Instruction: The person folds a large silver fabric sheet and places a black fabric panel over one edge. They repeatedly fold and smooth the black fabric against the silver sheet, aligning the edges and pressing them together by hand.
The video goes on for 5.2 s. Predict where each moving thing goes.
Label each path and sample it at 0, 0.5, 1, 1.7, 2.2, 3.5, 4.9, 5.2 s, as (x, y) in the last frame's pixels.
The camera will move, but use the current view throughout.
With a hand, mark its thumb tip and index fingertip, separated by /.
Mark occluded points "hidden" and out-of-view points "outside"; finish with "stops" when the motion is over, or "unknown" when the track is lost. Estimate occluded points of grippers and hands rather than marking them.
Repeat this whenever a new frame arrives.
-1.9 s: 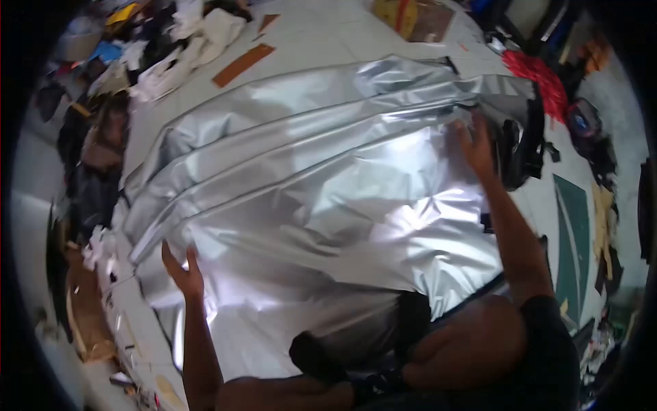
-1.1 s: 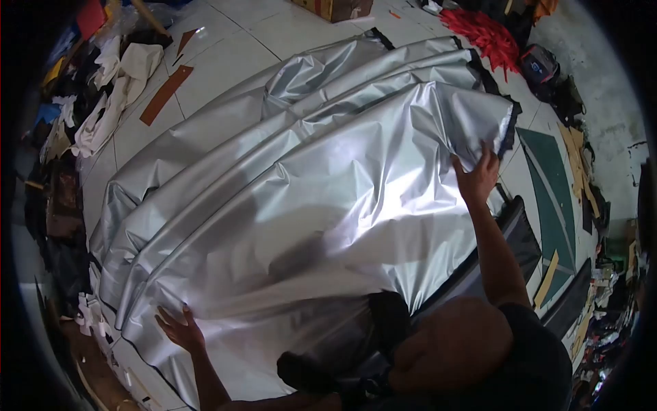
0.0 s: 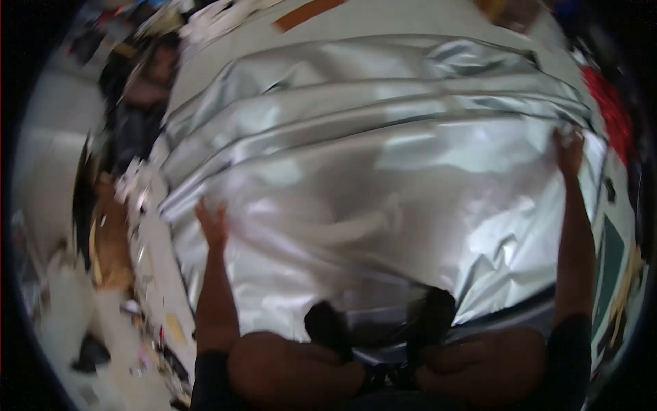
large silver and black fabric sheet: (375, 175) (346, 185) (417, 188) (384, 239) (384, 239) (384, 239) (391, 387) (411, 343)
left hand: (223, 207)/(202, 198) (204, 212)/(187, 205) (241, 234)/(225, 222) outside outside outside (256, 389)/(238, 380) (315, 401)/(297, 394)
right hand: (559, 132)/(575, 126) (542, 180)/(552, 171) (545, 149)/(565, 145) outside outside (486, 401)/(487, 398) (535, 355)/(541, 346) (460, 394)/(473, 387)

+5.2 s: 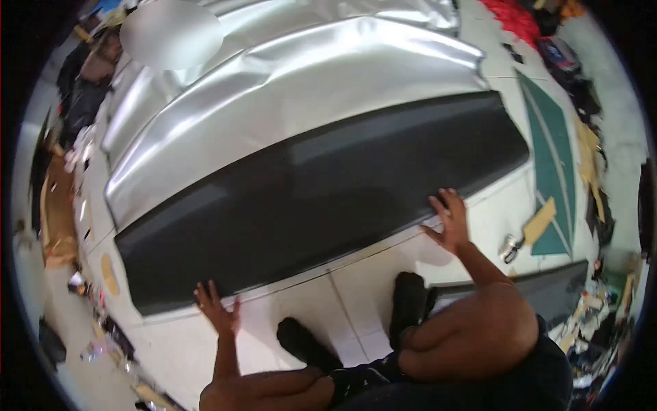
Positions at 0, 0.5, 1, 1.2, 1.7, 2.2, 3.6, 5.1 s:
large silver and black fabric sheet: (303, 123) (298, 104) (235, 144) (254, 158) (259, 155) (279, 150) (287, 175) (244, 129)
left hand: (237, 297)/(210, 282) (214, 281)/(190, 276) (182, 307)/(185, 303) (188, 323)/(194, 321) (166, 318)/(158, 326) (176, 290)/(162, 293) (137, 307)/(132, 303) (179, 299)/(188, 298)
right hand: (424, 226)/(432, 197) (441, 187)/(451, 174) (477, 184)/(473, 186) (484, 199)/(480, 202) (390, 138)/(382, 118) (386, 138)/(380, 122) (519, 141)/(521, 132) (459, 182)/(452, 190)

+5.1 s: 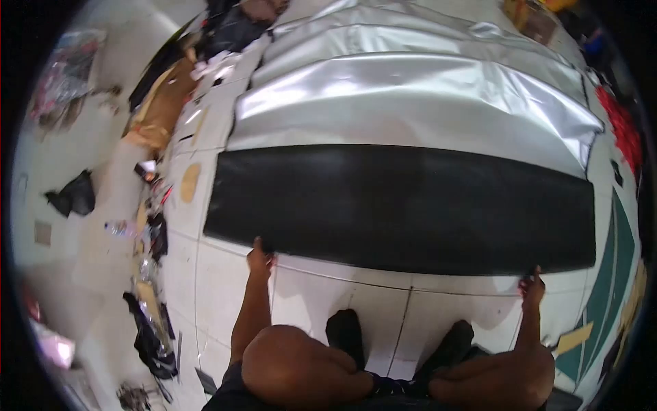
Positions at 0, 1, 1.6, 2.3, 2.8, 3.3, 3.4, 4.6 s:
large silver and black fabric sheet: (406, 136) (389, 165) (360, 171) (458, 186) (440, 193) (442, 190) (448, 176) (395, 143)
left hand: (256, 239)/(264, 243) (210, 256)/(211, 259) (211, 257)/(204, 267) (259, 282)/(265, 280) (233, 284)/(239, 283) (240, 214)/(226, 208) (291, 231)/(271, 212) (263, 246)/(266, 248)
right hand: (538, 266)/(529, 272) (526, 212)/(529, 195) (512, 200)/(510, 188) (545, 304)/(539, 309) (572, 317)/(570, 309) (583, 254)/(587, 249) (546, 256)/(556, 247) (544, 278)/(539, 275)

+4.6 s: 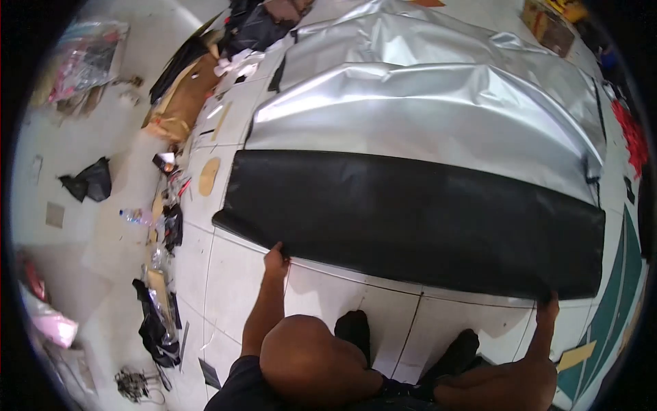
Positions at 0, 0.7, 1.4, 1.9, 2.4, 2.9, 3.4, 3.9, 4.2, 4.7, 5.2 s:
large silver and black fabric sheet: (416, 149) (391, 175) (377, 184) (459, 194) (479, 194) (486, 220) (470, 166) (493, 153) (487, 148) (482, 146) (426, 157)
left hand: (279, 244)/(282, 245) (224, 260)/(226, 264) (225, 261)/(217, 271) (256, 274)/(264, 278) (277, 264)/(284, 268) (226, 254)/(230, 257) (331, 257)/(312, 231) (347, 233)/(329, 209) (351, 220)/(336, 196) (289, 215)/(279, 220) (274, 242)/(278, 238)
right hand: (553, 291)/(549, 288) (546, 251)/(555, 236) (527, 216)/(526, 202) (550, 319)/(559, 327) (568, 317)/(565, 317) (601, 313)/(602, 311) (522, 286)/(541, 266) (517, 267)/(533, 244) (515, 256)/(528, 235) (546, 265)/(549, 274) (557, 291)/(554, 285)

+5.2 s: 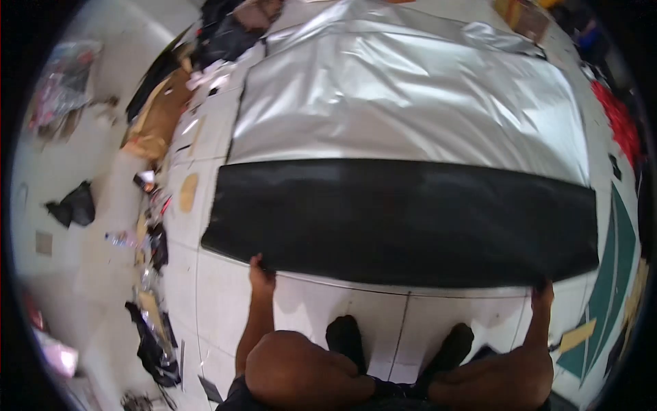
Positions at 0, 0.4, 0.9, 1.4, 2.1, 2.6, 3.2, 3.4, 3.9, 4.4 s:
large silver and black fabric sheet: (400, 154) (384, 174) (370, 171) (357, 178) (420, 192) (470, 186) (512, 194) (508, 194) (491, 194) (421, 192)
left hand: (256, 253)/(259, 248) (221, 272)/(226, 272) (210, 265)/(211, 271) (215, 271)/(216, 284) (243, 292)/(250, 289) (251, 253)/(240, 249) (372, 198)/(372, 189) (369, 198)/(368, 191) (286, 229)/(271, 222) (238, 281)/(245, 282)
right hand: (549, 274)/(545, 268) (550, 288)/(545, 292) (504, 205)/(505, 188) (488, 190)/(486, 185) (531, 300)/(534, 308) (552, 305)/(547, 308) (586, 295)/(584, 301) (585, 294)/(581, 302) (573, 302)/(573, 317) (546, 312)/(543, 314)

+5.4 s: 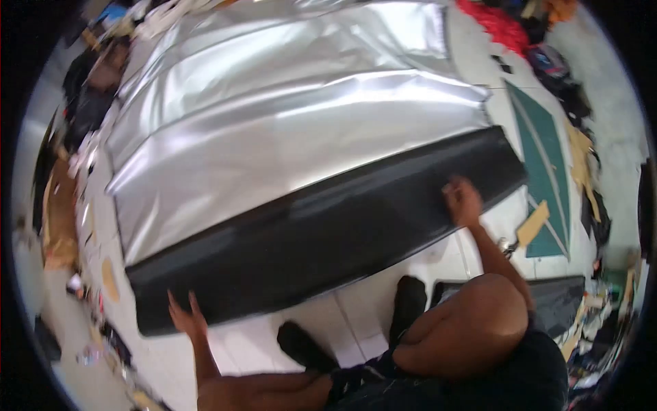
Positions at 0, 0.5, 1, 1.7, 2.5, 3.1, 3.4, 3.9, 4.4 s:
large silver and black fabric sheet: (308, 170) (317, 138) (284, 146) (236, 195) (207, 215) (216, 211) (266, 184) (353, 155) (402, 142)
left hand: (191, 297)/(169, 290) (233, 297)/(208, 286) (179, 311)/(180, 311) (175, 340)/(180, 340) (161, 340)/(169, 346) (171, 348)/(177, 360) (217, 346)/(218, 341) (182, 308)/(173, 304) (306, 193)/(302, 184)
right hand: (448, 191)/(453, 179) (415, 226)/(426, 193) (459, 199)/(457, 207) (475, 199)/(480, 199) (359, 143)/(356, 140) (387, 164)/(389, 150) (466, 221)/(473, 220) (492, 211)/(489, 218) (519, 197)/(518, 201)

